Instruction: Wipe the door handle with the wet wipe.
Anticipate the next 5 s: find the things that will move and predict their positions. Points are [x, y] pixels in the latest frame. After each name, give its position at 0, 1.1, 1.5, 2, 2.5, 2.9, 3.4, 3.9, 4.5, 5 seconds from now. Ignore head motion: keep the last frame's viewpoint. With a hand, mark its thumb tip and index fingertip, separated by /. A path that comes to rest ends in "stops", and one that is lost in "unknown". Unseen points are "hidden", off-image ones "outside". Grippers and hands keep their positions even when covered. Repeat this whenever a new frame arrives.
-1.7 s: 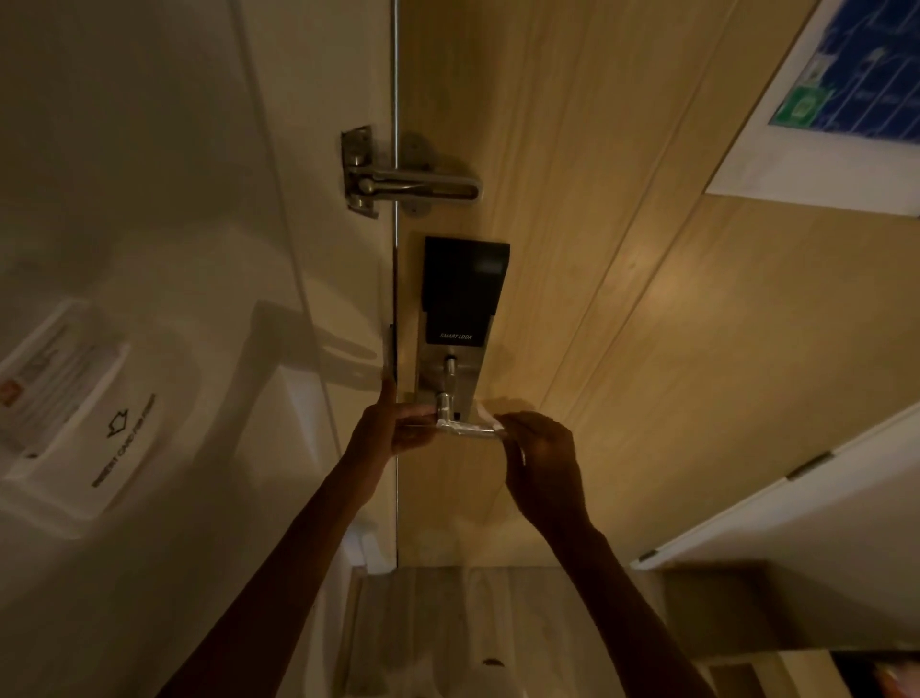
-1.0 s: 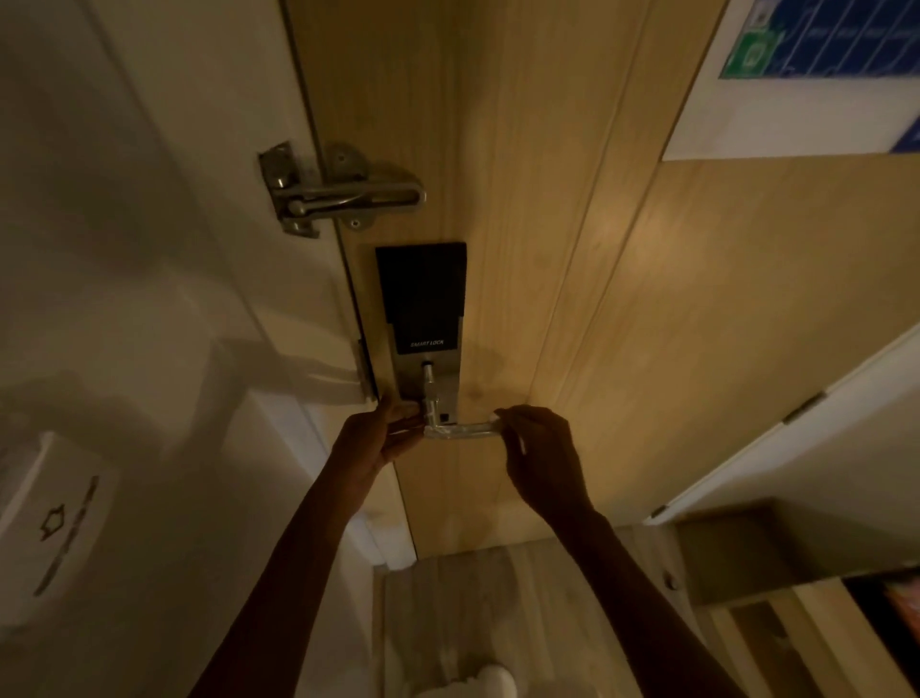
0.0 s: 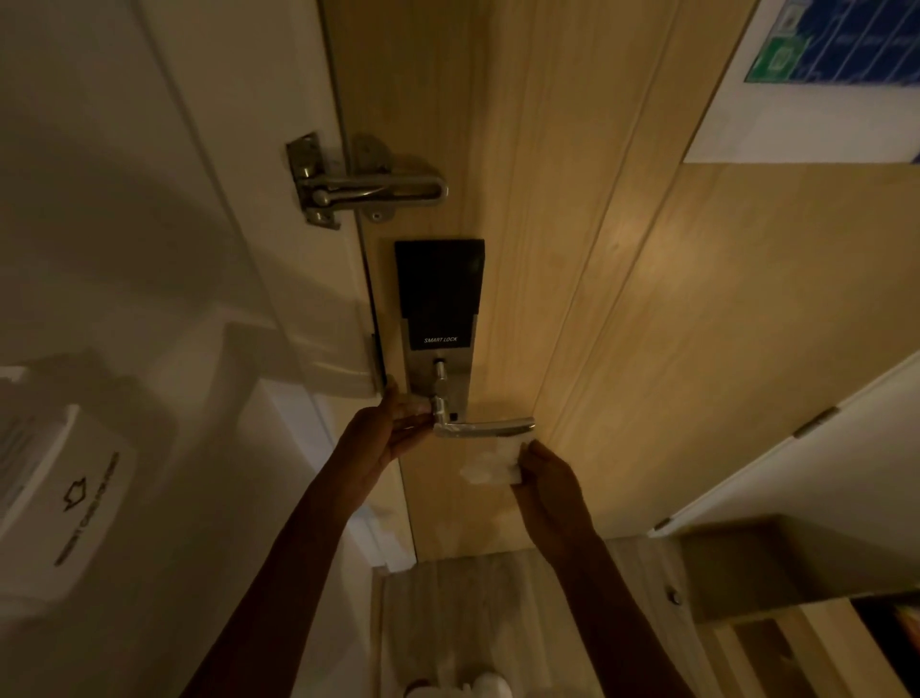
white wet wipe: [496, 461] [441, 415] [460, 411] [440, 406] [423, 402] [435, 418] [432, 417] [462, 427] [546, 429] [566, 449]
left hand: [398, 387]/[433, 407] [384, 384]/[427, 405] [385, 384]/[405, 395] [382, 371]/[408, 384] [365, 362]/[407, 383] [363, 361]/[404, 384] [360, 365]/[407, 386] stops
right hand: [523, 446]/[503, 431] [450, 440]/[446, 423] [466, 440]/[463, 422] [442, 406]/[439, 399] [433, 435]/[426, 422] [456, 455]/[442, 429] [437, 445]/[443, 417] [474, 447]/[470, 420] [545, 411]/[542, 397] [575, 432]/[566, 423]

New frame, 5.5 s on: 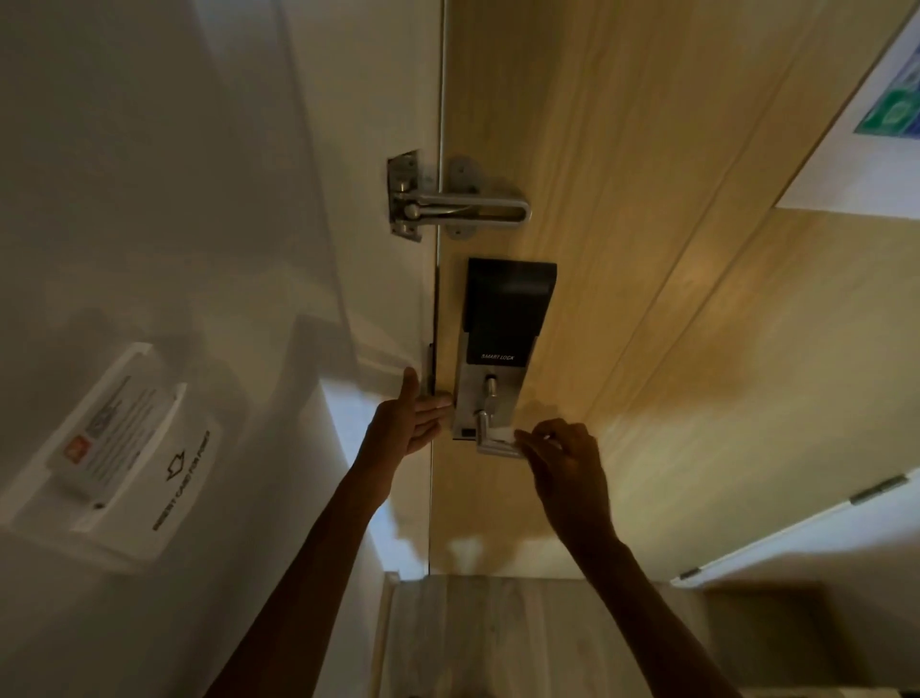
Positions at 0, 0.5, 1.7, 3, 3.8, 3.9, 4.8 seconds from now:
white wet wipe: [523, 439] [492, 508] [467, 477] [512, 469] [567, 471] [574, 471] [490, 469]
right hand: [521, 454]/[523, 434] [501, 485]/[490, 474] [475, 474]/[475, 447] [523, 460]/[516, 456] unknown

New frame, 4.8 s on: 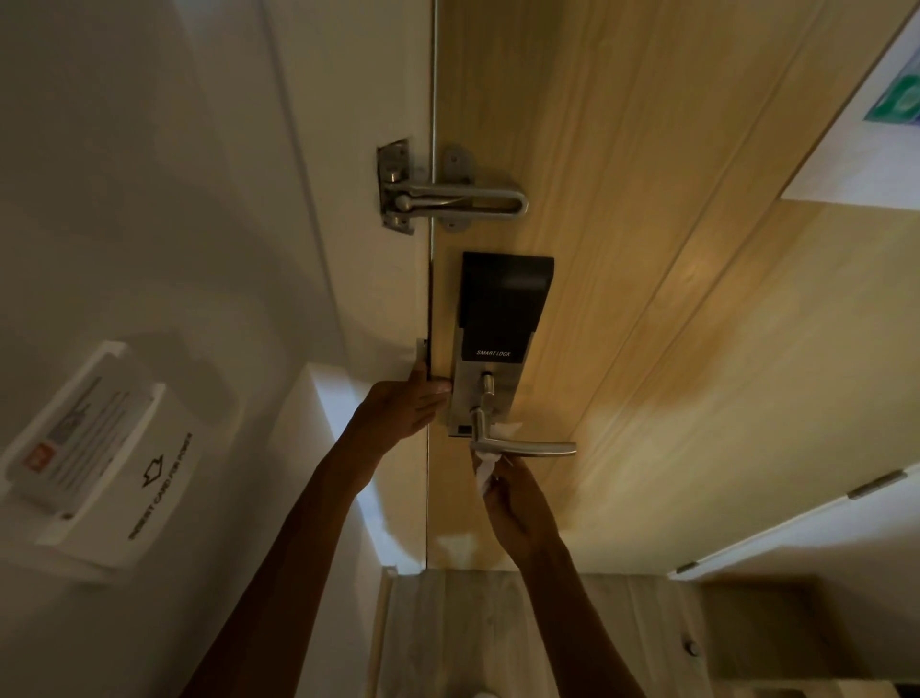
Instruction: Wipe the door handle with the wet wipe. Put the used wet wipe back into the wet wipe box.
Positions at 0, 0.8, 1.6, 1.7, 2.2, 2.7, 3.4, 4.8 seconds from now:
white wet wipe: [486, 466] [482, 471] [556, 451] [533, 447] [529, 452] [526, 456] [608, 482] outside
left hand: [427, 369]/[447, 384] [420, 371]/[448, 386] [471, 439]/[480, 435] [473, 439]/[480, 435] [469, 445]/[476, 435] [468, 447]/[472, 436] [484, 480]/[484, 477] outside
right hand: [490, 453]/[484, 436] [484, 461]/[473, 449] [550, 445]/[545, 432] [524, 442]/[516, 430] [513, 457]/[501, 447] [524, 463]/[516, 440] [622, 467]/[606, 466] outside

